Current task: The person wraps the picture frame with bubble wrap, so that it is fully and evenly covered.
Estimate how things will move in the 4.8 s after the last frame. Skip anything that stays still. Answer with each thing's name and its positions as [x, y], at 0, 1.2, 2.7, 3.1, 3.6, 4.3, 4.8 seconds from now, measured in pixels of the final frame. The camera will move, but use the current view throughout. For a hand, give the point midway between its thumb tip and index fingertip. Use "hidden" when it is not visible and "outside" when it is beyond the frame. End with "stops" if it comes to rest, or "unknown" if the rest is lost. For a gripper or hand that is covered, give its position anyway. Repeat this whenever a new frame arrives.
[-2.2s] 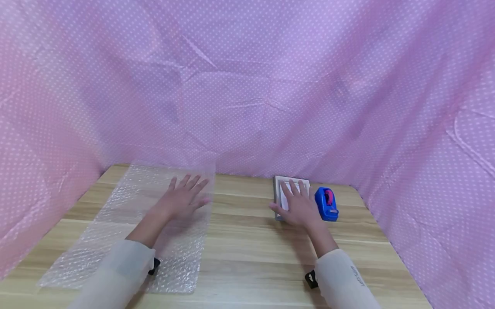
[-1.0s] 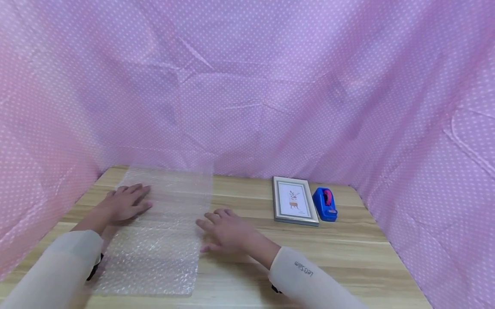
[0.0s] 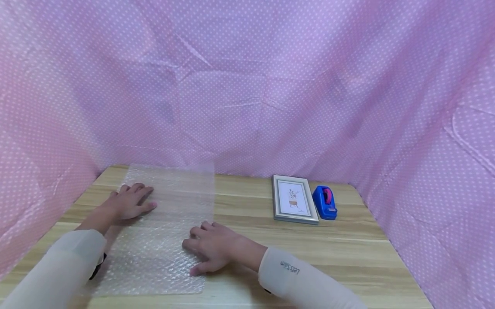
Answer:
clear bubble wrap sheet: [152, 219] [189, 221] [222, 222] [222, 222] [219, 223] stops
left hand: [149, 197] [176, 201] [204, 205] [199, 207] [188, 214] [180, 220] [175, 217]
right hand: [183, 264] [217, 265] [258, 256] [257, 248] [257, 242] [259, 235] [259, 233]

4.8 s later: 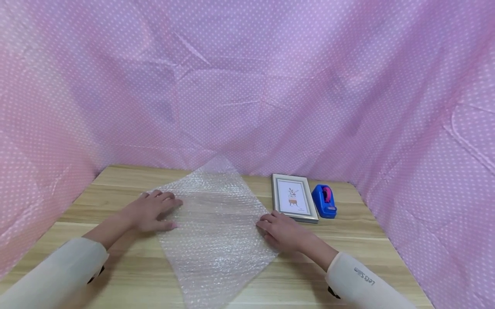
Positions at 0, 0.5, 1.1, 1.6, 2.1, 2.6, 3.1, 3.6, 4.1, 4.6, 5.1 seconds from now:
right hand: [258, 232] [258, 231] [266, 219] [283, 196] [293, 185] [294, 181] [300, 178] [296, 181] [296, 181] [294, 177] [297, 170]

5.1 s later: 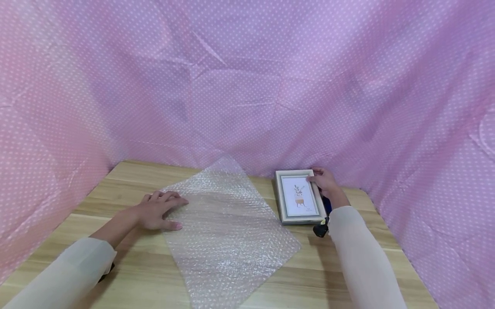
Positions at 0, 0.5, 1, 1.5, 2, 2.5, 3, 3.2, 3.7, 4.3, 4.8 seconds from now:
cream picture frame with plant print: [299, 197] [301, 195] [307, 191] [302, 182] [275, 183] [248, 192] [229, 206] [225, 210] [221, 218] stops
right hand: [308, 174] [312, 166] [320, 161] [320, 152] [296, 152] [267, 160] [248, 175] [244, 180] [239, 189] [240, 193] [241, 199]

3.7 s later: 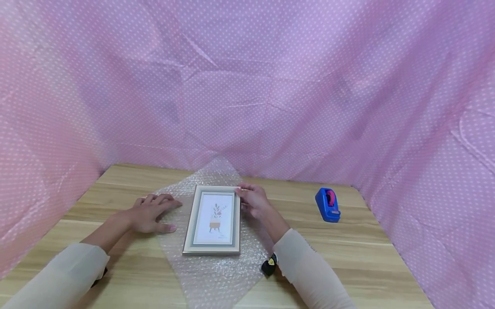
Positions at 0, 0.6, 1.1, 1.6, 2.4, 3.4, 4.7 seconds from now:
right hand: [233, 189] [234, 193] [234, 199] [237, 201] [270, 212] [251, 228] [230, 222]

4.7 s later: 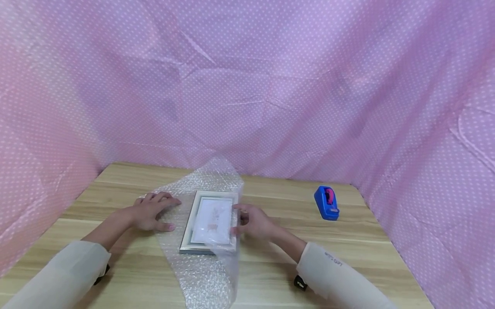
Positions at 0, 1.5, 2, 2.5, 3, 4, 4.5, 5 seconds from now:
left hand: [173, 216] [180, 220] [181, 218] [163, 203] [147, 192] [198, 202] [207, 209] [210, 218]
right hand: [229, 221] [221, 230] stops

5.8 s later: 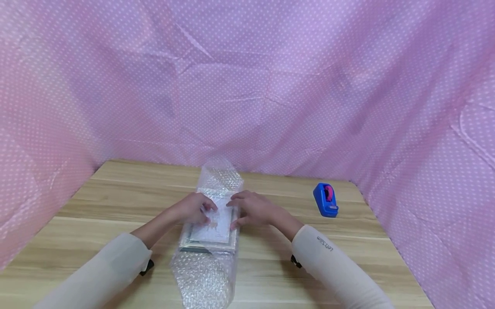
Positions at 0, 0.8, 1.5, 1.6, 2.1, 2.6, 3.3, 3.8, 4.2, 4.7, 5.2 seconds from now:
right hand: [227, 218] [228, 219] [228, 220] [228, 222] [227, 224] [226, 225] [225, 228] [225, 256] [222, 266] [224, 264] [229, 256]

